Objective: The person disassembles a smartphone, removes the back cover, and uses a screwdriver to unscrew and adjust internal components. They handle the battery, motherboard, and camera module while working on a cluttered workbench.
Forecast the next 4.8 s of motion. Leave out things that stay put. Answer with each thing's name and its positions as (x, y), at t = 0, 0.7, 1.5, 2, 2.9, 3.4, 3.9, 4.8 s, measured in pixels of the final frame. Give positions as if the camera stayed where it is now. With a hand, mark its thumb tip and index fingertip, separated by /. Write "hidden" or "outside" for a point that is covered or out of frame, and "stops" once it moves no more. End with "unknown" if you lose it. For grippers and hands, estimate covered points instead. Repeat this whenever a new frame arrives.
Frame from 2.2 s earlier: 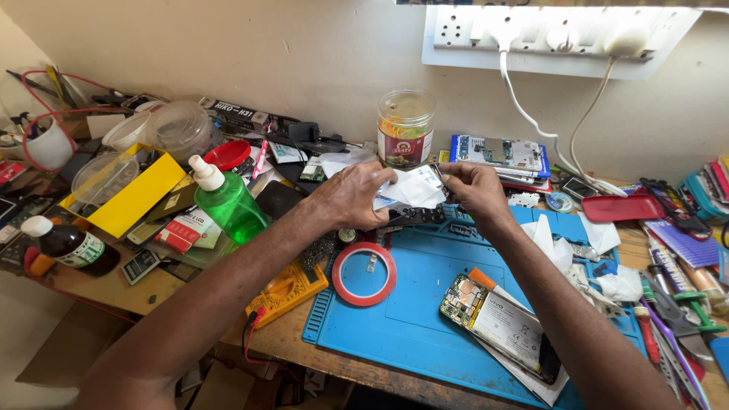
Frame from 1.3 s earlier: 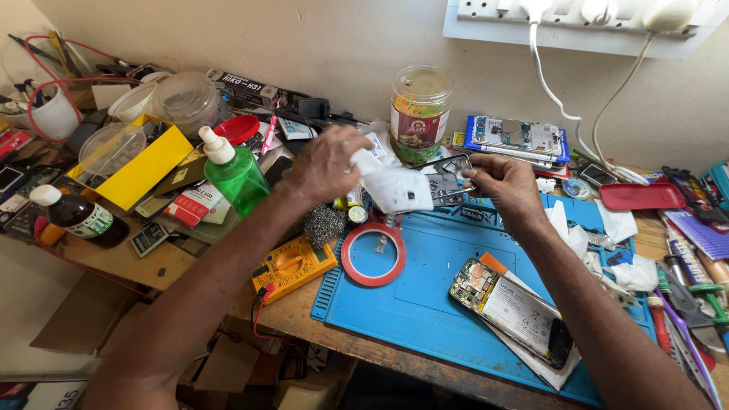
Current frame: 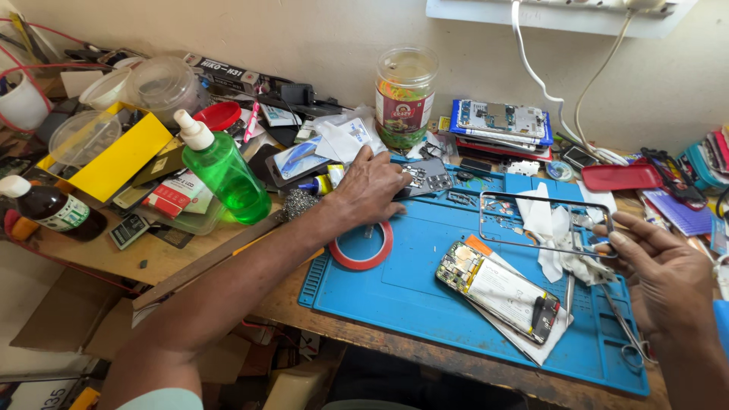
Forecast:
hollow black phone frame: (547, 224) (545, 239) (550, 256) (532, 236) (499, 294) (483, 279) (475, 279) (478, 285)
white patterned phone back sheet: hidden (349, 213) (338, 223) (343, 177) stops
black motherboard cover plate: hidden (440, 216) (398, 237) stops
opened smartphone with exposed battery: (498, 292) (498, 292) (498, 292) (498, 292) (498, 292) (478, 274) (473, 273) (472, 272)
left hand: (400, 210)/(400, 187) (417, 222)/(409, 219) (432, 257)/(435, 221) (464, 236)/(466, 232) (447, 253)/(453, 241) (440, 258)/(445, 247) (429, 260)/(431, 236) (436, 285)/(453, 274)
right hand: (615, 237)/(615, 217) (594, 271)/(602, 250) (626, 276)/(616, 255) (644, 273)/(692, 241) (529, 291)/(519, 263) (476, 298)/(475, 282) (475, 292)/(472, 280) (471, 291)/(473, 286)

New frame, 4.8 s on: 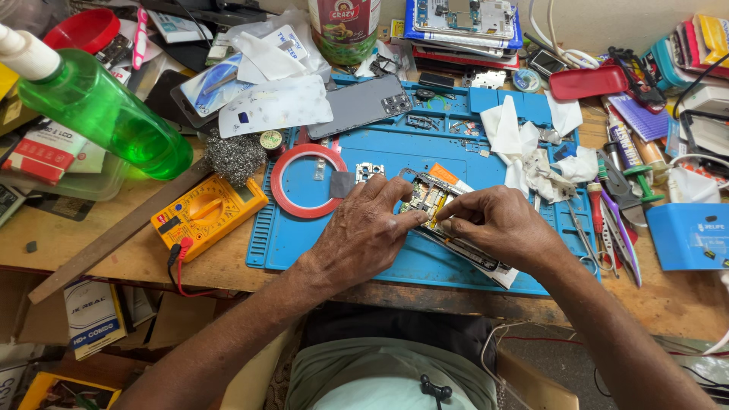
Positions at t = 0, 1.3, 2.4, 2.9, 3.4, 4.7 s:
hollow black phone frame: (451, 220) (441, 225) (432, 280) (424, 277) stops
black motherboard cover plate: (360, 178) (360, 178) (360, 178) (370, 202) (378, 175) (425, 205)
opened smartphone with exposed battery: (453, 216) (479, 236) (479, 236) (479, 236) (479, 236) (456, 231)
red tape roll: (309, 180) (309, 180) (327, 179) (303, 166) (297, 161) (297, 161)
left hand: (407, 228)/(425, 214) (381, 190)/(403, 149) (323, 142)/(327, 132) (297, 127)/(302, 116) (359, 171)/(343, 120) (405, 216)/(425, 175)
right hand: (444, 227)/(444, 220) (472, 274)/(486, 202) (459, 353)/(452, 293) (382, 218)/(379, 195) (385, 161)/(394, 160) (449, 195)/(445, 186)

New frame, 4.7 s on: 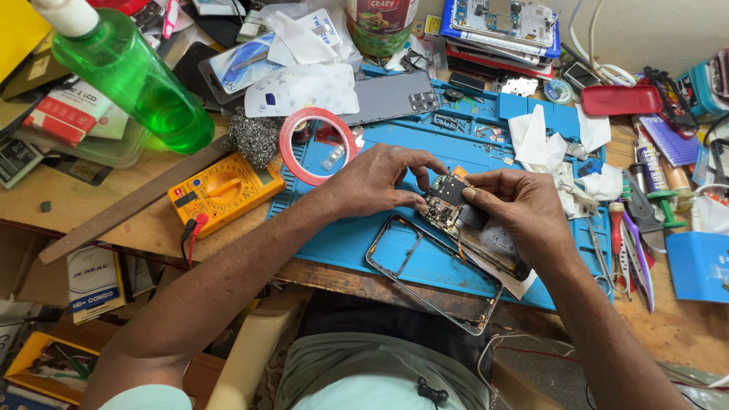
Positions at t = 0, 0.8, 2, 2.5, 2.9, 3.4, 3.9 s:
crumpled white tissue: (538, 143) (538, 143) (538, 143) (538, 143) (538, 143) (538, 143) (574, 147)
left hand: (421, 210)/(447, 170) (421, 208)/(452, 172) (429, 210)/(447, 183) (428, 207)/(447, 184) (435, 210)/(446, 189) (436, 216)/(449, 192) (439, 193)/(450, 176)
right hand: (468, 193)/(464, 184) (463, 195)/(462, 183) (461, 206)/(465, 184) (463, 220)/(465, 187) (508, 202)/(504, 174) (583, 180)/(584, 158) (582, 153)/(579, 147)

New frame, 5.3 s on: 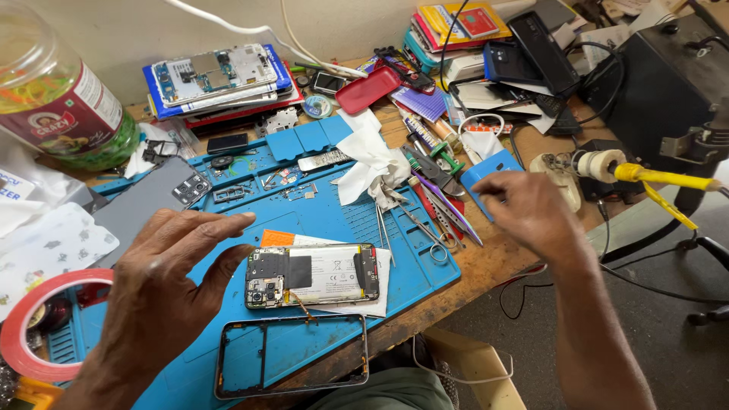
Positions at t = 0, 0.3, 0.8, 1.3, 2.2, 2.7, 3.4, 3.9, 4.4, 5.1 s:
opened smartphone with exposed battery: (312, 276) (312, 276) (312, 276) (312, 276) (312, 276) (312, 276) (312, 284) (314, 283) (313, 285) (299, 290)
black and silver precision screwdriver: hidden hidden hidden (359, 179) (322, 167) (323, 167) (296, 232) stops
left hand: (246, 253)/(245, 218) (247, 237)/(241, 203) (243, 234)/(236, 204) (240, 244)/(238, 222) (214, 231)/(203, 199) (236, 258)/(228, 248) (253, 284)/(237, 276) (255, 281)/(239, 274) (255, 285)/(238, 280) (250, 341)/(262, 303)
right hand: (483, 200)/(475, 191) (491, 189)/(487, 174) (433, 140)/(441, 140) (368, 162)/(370, 149) (317, 184)/(326, 135) (313, 186)/(336, 130) (291, 243)/(299, 183) stops

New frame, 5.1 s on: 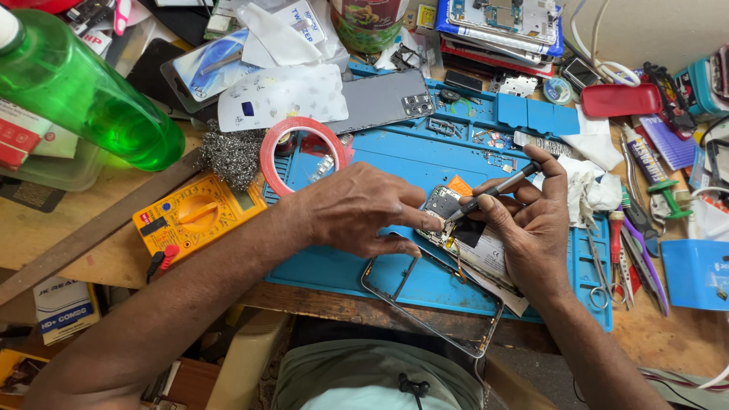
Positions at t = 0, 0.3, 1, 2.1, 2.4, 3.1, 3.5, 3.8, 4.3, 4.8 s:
black and silver precision screwdriver: (492, 192) (493, 192) (492, 193) (496, 194) (496, 194) (472, 211) (474, 204) (479, 205) (466, 209) (501, 195)
left hand: (412, 257)/(439, 233) (412, 257)/(430, 235) (416, 242)/(426, 227) (415, 234)/(419, 221) (412, 231)/(426, 208) (418, 234)/(463, 187) (417, 242)/(466, 193) (410, 231)/(456, 171) (407, 235)/(432, 219) (410, 233)/(436, 208)
right hand: (485, 201)/(526, 150) (486, 200)/(526, 149) (485, 199)/(528, 151) (486, 204)/(532, 154) (484, 206)/(533, 156) (461, 227)/(481, 179) (453, 218)/(474, 170) (462, 219)/(482, 173) (459, 217)/(469, 172) (508, 185)/(547, 138)

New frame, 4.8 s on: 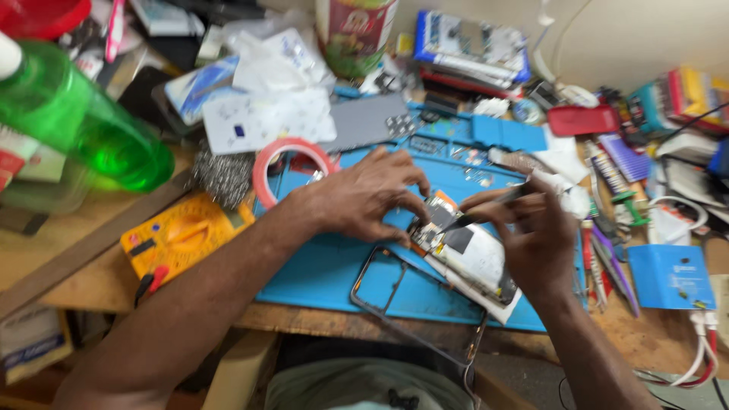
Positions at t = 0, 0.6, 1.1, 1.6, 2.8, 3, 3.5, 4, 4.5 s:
black and silver precision screwdriver: (484, 210) (549, 156) (548, 155) (556, 155) (528, 153) (532, 152) (530, 153) (494, 193) (483, 197)
left hand: (400, 250)/(424, 224) (405, 259)/(453, 199) (438, 217)/(449, 175) (460, 202)/(472, 167) (436, 174)/(441, 155) (453, 184)/(453, 165) (455, 186)/(447, 177) (409, 198)/(404, 186) (409, 205)/(400, 193)
right hand: (490, 200)/(522, 156) (529, 160)/(604, 116) (527, 163)/(601, 117) (532, 161)/(606, 115) (508, 162)/(567, 117) (517, 159)/(576, 114) (517, 161)/(572, 117) (482, 207)/(523, 149) (470, 210)/(508, 156)

